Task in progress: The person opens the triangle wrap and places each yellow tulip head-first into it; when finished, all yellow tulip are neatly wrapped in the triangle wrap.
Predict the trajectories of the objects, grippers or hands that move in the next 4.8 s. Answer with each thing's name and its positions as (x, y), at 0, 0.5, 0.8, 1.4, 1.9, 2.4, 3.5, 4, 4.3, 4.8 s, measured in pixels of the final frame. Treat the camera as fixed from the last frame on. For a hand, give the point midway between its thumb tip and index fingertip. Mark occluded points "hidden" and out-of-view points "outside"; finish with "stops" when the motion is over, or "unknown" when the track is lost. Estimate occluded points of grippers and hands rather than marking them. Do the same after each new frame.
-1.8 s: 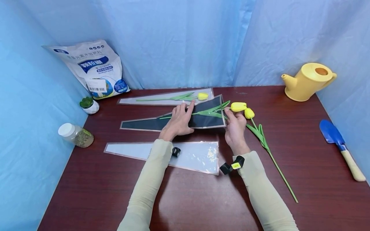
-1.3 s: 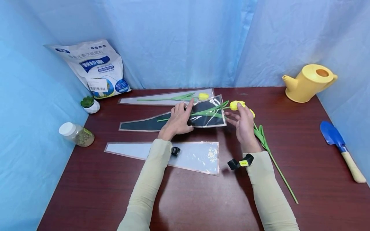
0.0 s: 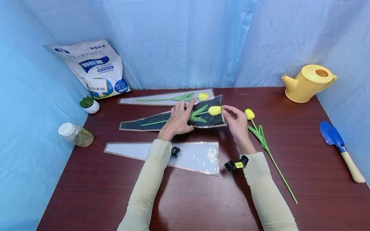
yellow tulip with green stem: (183, 118) (180, 119) (180, 119) (178, 119) (174, 118) (173, 115) stops
black triangle wrap: (176, 119) (177, 119) (177, 119) (175, 121) (171, 118) (170, 115) stops
left hand: (197, 112) (197, 112) (197, 113) (196, 114) (194, 114) (192, 111) (187, 116) (187, 135) (196, 146) (205, 158)
right hand: (225, 109) (225, 107) (223, 112) (224, 117) (218, 121) (216, 119) (221, 121) (223, 134) (223, 145) (221, 156)

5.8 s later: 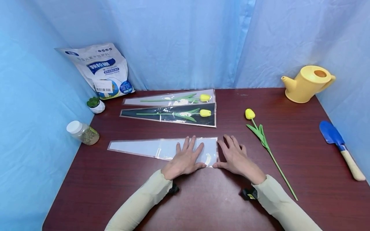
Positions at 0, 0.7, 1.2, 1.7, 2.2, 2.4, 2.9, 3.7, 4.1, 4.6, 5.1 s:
white triangle wrap: (167, 150) (171, 141) stops
left hand: (207, 152) (210, 143) unknown
right hand: (218, 152) (221, 139) (221, 141) (219, 138) (218, 136) (218, 135) (218, 134) (213, 129) (211, 128) stops

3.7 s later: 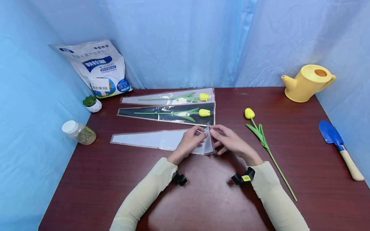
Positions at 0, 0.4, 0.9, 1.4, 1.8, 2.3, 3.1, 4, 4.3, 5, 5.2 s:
left hand: (209, 133) (208, 135) (206, 137) (206, 138) (207, 138) (206, 136) (205, 135) stops
right hand: (213, 129) (210, 127) (210, 130) (208, 129) (209, 129) (213, 131) (218, 137) (220, 137) (218, 136) (247, 133) (260, 134)

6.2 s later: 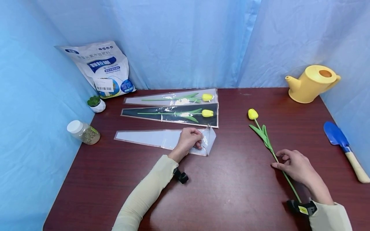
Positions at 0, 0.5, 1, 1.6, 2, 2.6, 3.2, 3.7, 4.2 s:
yellow tulip with green stem: (273, 153) (273, 154) (272, 154) (272, 154) (273, 154) (274, 152) (269, 147) (271, 140) (270, 136)
right hand: (275, 159) (277, 159) (278, 161) (278, 160) (278, 159) (275, 155) (268, 151) (267, 146) (266, 139)

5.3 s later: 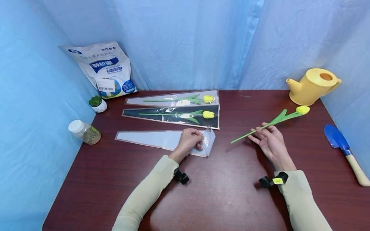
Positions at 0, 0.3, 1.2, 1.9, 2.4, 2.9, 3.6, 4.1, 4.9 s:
yellow tulip with green stem: (268, 126) (270, 124) (276, 124) (273, 124) (265, 123) (263, 122) (259, 125) (250, 126) (244, 126)
right hand: (261, 127) (262, 125) (263, 124) (259, 124) (250, 124) (248, 124) (241, 127) (236, 128) (241, 124)

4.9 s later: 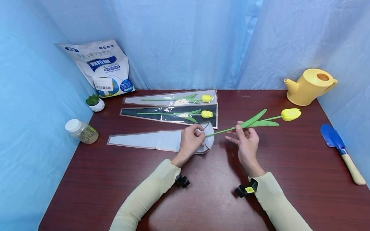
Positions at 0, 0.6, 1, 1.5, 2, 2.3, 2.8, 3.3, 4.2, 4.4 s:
yellow tulip with green stem: (242, 126) (231, 128) (227, 129) (220, 131) (215, 133) (214, 133) (210, 134) (207, 135) (201, 136) (199, 136)
right hand: (239, 123) (231, 126) (235, 127) (234, 127) (231, 129) (234, 128) (233, 129) (234, 132) (229, 130) (226, 130)

